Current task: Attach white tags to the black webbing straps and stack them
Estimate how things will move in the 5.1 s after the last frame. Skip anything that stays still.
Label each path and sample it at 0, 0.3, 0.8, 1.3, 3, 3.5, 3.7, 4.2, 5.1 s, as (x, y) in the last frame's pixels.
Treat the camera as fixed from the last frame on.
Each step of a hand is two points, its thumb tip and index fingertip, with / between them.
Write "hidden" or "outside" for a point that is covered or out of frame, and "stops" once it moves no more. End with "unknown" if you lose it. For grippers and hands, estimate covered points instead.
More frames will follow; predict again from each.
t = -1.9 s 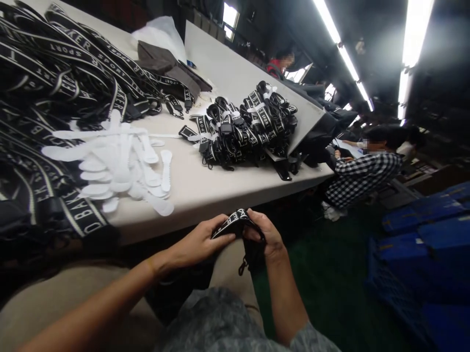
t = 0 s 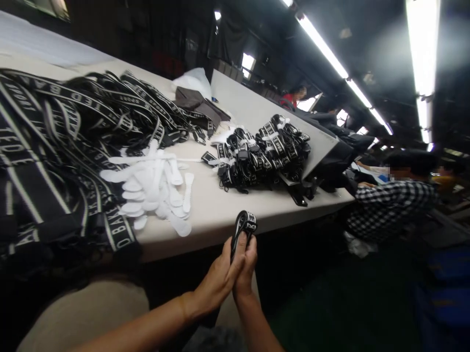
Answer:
black lettered webbing strap: (243, 233) (244, 253) (231, 221) (233, 221) (202, 202) (221, 215) (218, 214) (201, 198) (198, 199)
white tag strip: hidden hidden hidden hidden (214, 204) (227, 226) (219, 227) (202, 210) (236, 197)
left hand: (245, 255)/(243, 235) (247, 269)/(250, 258) (225, 232)/(232, 225) (216, 231)/(225, 231) (208, 201)/(213, 207) (213, 225)/(223, 228) (209, 225)/(220, 229) (189, 205)/(205, 211) (202, 202)/(207, 205)
right hand: (244, 234)/(240, 238) (249, 237)/(242, 234) (229, 219)/(229, 208) (181, 166)/(180, 165) (229, 212)/(232, 208) unknown

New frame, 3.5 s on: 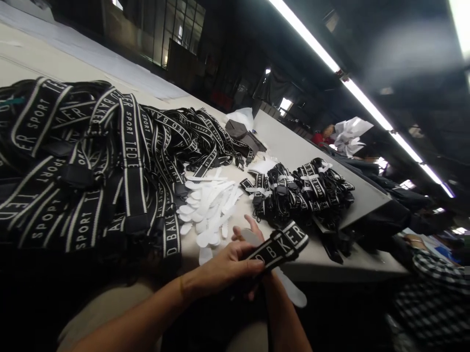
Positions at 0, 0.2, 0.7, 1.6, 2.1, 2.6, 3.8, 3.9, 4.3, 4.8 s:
black lettered webbing strap: (270, 254) (268, 252) (254, 230) (246, 228) (257, 246) (252, 236) (252, 260) (257, 270) outside outside
white tag strip: (275, 269) (269, 268) (255, 243) (281, 236) (250, 238) (251, 260) (254, 276) (259, 283) (268, 346) outside
left hand: (265, 263)/(268, 268) (262, 262)/(266, 269) (247, 236)/(253, 244) (252, 234)/(250, 236) (257, 255)/(251, 238) (253, 246)/(251, 247) (251, 266)/(251, 269) (254, 278)/(254, 280) outside outside

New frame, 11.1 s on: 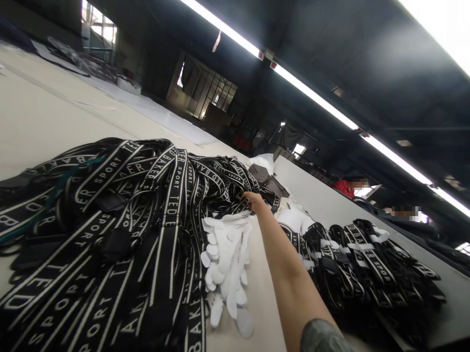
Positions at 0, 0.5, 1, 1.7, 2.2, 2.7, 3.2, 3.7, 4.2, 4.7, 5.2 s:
black lettered webbing strap: (244, 198) (300, 146) (330, 221) outside outside outside outside outside outside outside outside
right hand: (245, 191)/(247, 194) (307, 147)/(308, 143) unknown

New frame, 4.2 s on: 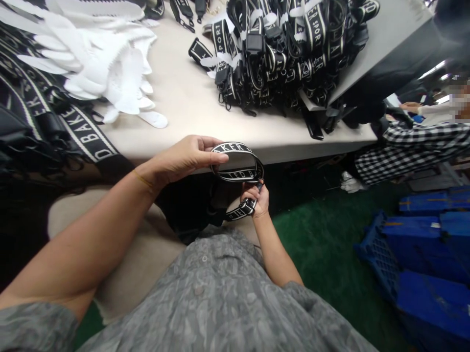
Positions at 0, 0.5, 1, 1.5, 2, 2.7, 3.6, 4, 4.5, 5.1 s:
black lettered webbing strap: (236, 164) (234, 170) (259, 172) (338, 77) (427, 7) (271, 111) (237, 169) (224, 180) (221, 160) (215, 162)
left hand: (229, 159)/(232, 151) (233, 181)/(237, 177) (240, 191)/(241, 188) (336, 117)/(325, 112) unknown
right hand: (256, 177)/(258, 186) (247, 174)/(243, 184) (283, 158)/(262, 163) (355, 96)/(305, 105) (353, 88)/(304, 99) (295, 152)/(278, 150) (264, 176)/(248, 184) (248, 187)/(236, 192) (237, 172)/(229, 181) (223, 168)/(206, 172)

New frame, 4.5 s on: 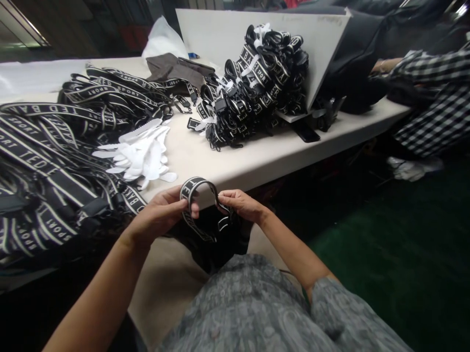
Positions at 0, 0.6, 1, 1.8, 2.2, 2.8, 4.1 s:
black lettered webbing strap: (201, 194) (196, 196) (209, 199) (206, 210) (217, 213) (195, 180) (190, 179)
left hand: (188, 202)/(193, 196) (181, 173)/(187, 173) (205, 171)/(205, 172) (195, 169)/(200, 174) (213, 194)/(215, 199) (192, 166)/(182, 163) (168, 160)/(170, 158)
right hand: (218, 198)/(219, 207) (209, 198)/(202, 204) (204, 198)/(199, 214) (204, 240)/(196, 233) (217, 227)/(207, 232) (208, 208)/(206, 207) (225, 224)/(223, 229)

